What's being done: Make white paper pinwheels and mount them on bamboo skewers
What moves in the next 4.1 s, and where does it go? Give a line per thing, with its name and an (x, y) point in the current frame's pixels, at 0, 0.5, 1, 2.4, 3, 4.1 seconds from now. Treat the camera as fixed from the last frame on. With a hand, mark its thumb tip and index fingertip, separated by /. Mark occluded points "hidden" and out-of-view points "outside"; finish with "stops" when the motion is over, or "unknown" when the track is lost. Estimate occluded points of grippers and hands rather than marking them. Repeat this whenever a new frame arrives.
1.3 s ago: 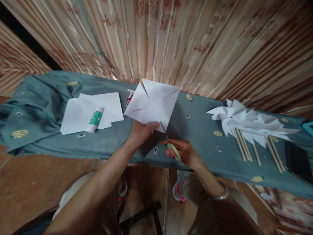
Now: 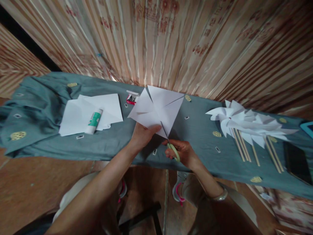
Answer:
white paper square with diagonal slits: (156, 110) (159, 113) (158, 112) (161, 115) (160, 115) (155, 116)
scissors with light green handles: (169, 142) (170, 142) (169, 142) (170, 142) (170, 142) (195, 132)
left hand: (161, 126)/(157, 121) (164, 128)/(160, 123) (163, 128)/(158, 121) (164, 132)/(159, 125) (163, 132)/(159, 125) (160, 131)/(154, 121)
right hand: (163, 152)/(162, 146) (163, 151)/(164, 146) (162, 151)/(164, 143) (163, 150)/(164, 142) (163, 149)/(163, 142) (195, 138)/(200, 130)

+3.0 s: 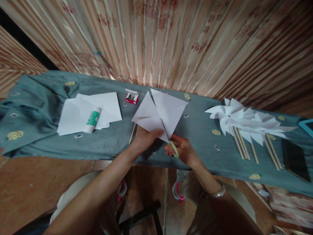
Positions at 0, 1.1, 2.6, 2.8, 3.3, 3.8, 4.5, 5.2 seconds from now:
white paper square with diagonal slits: (159, 114) (154, 115) (163, 133) (164, 132) (159, 134) (163, 131) stops
scissors with light green handles: (169, 140) (194, 130) (199, 125) stops
green and white glue stick: (93, 119) (93, 119) (93, 119) (93, 119) (93, 119) (117, 119) (166, 119) (174, 133)
white glue stick cap: (89, 129) (89, 129) (89, 129) (89, 129) (89, 129) (112, 129) (157, 129) (177, 145)
left hand: (163, 131)/(159, 124) (159, 129)/(154, 120) (149, 139)/(153, 134) (150, 140)/(153, 139) (161, 150)/(166, 144) (162, 152)/(167, 141) (153, 141)/(163, 136) (166, 124)/(166, 121)
right hand: (162, 148)/(162, 140) (194, 136)/(199, 128) (181, 131)/(177, 126) (174, 134)/(167, 129) (164, 130)/(158, 125) (86, 124)/(86, 123) (166, 118)/(161, 116) (173, 129)/(168, 129)

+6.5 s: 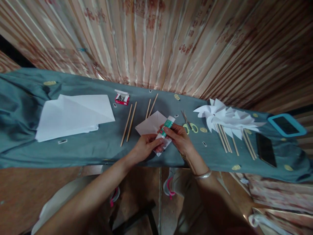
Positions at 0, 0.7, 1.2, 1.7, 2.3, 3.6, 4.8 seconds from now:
green and white glue stick: (167, 127) (176, 123) (167, 124) (164, 125) (163, 124) (165, 127) (163, 127)
white glue stick cap: (160, 138) (163, 152) stops
left hand: (167, 138)/(163, 146) (165, 156)/(165, 149) (164, 157)/(165, 150) unknown
right hand: (163, 129)/(160, 129) (170, 124)/(170, 124) (161, 128)/(161, 126) (161, 132)/(160, 128) stops

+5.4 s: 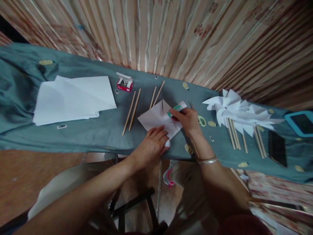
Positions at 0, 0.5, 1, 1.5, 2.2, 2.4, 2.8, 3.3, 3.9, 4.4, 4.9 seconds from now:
white paper square with diagonal slits: (160, 120) (162, 123) (162, 123) (162, 123) (162, 123) (162, 123) (162, 123) (162, 120) (162, 121) (160, 120) (158, 130)
green and white glue stick: (176, 110) (183, 112) (172, 117) (168, 120) (152, 118) (130, 106) (127, 106) stops
white glue stick cap: (167, 144) (156, 125) (155, 124) (155, 123) (140, 121) (118, 110) (116, 110) stops
left hand: (168, 147)/(169, 140) (161, 129)/(160, 123) (159, 129)/(158, 121) (158, 127)/(158, 121) (143, 124)/(145, 118) (122, 113)/(121, 107) (127, 120)/(129, 107) (157, 141)/(162, 130) (160, 140)/(160, 137) (160, 141)/(160, 135) (153, 152)/(157, 151)
right hand: (169, 109)/(172, 113) (182, 112)/(181, 110) (171, 119)/(171, 115) (171, 119)/(168, 117) (160, 118)/(157, 118) (169, 115)/(165, 112) (171, 140)/(168, 129) (167, 144)/(166, 131) (167, 147)/(166, 133) (169, 140)/(164, 136) (169, 150)/(162, 148)

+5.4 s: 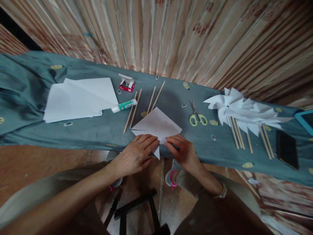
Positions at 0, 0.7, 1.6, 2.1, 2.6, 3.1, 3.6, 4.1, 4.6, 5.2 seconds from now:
left hand: (153, 157)/(161, 143) (153, 157)/(162, 142) (152, 158)/(161, 143) (153, 157)/(162, 139) (153, 156)/(164, 138) (155, 155)/(165, 136) (152, 151)/(162, 131) (153, 154)/(163, 138) (153, 155)/(162, 142) (151, 148)/(156, 146)
right hand: (166, 144)/(162, 143) (165, 138)/(164, 136) (164, 136)/(164, 134) (164, 136)/(164, 134) (165, 136)/(164, 134) (165, 136)/(162, 135) (161, 142)/(158, 136) (163, 141)/(159, 138) (162, 140)/(157, 136) (175, 124)/(172, 117)

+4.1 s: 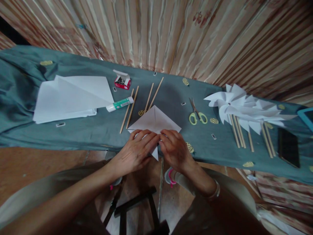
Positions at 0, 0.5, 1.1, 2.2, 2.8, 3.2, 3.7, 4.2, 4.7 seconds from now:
white paper square with diagonal slits: (155, 129) (155, 128) (155, 130) (163, 129) (161, 126) stops
left hand: (151, 155)/(162, 138) (151, 156)/(160, 142) (148, 149)/(154, 147) (133, 128)/(151, 121) (151, 144)/(163, 136) stops
right hand: (161, 141)/(157, 137) (160, 140)/(155, 135) (173, 123)/(171, 116) (174, 153)/(167, 144) (171, 150)/(165, 142) (166, 156)/(163, 139) (169, 149)/(164, 143) (168, 136)/(166, 132) (167, 134)/(166, 131)

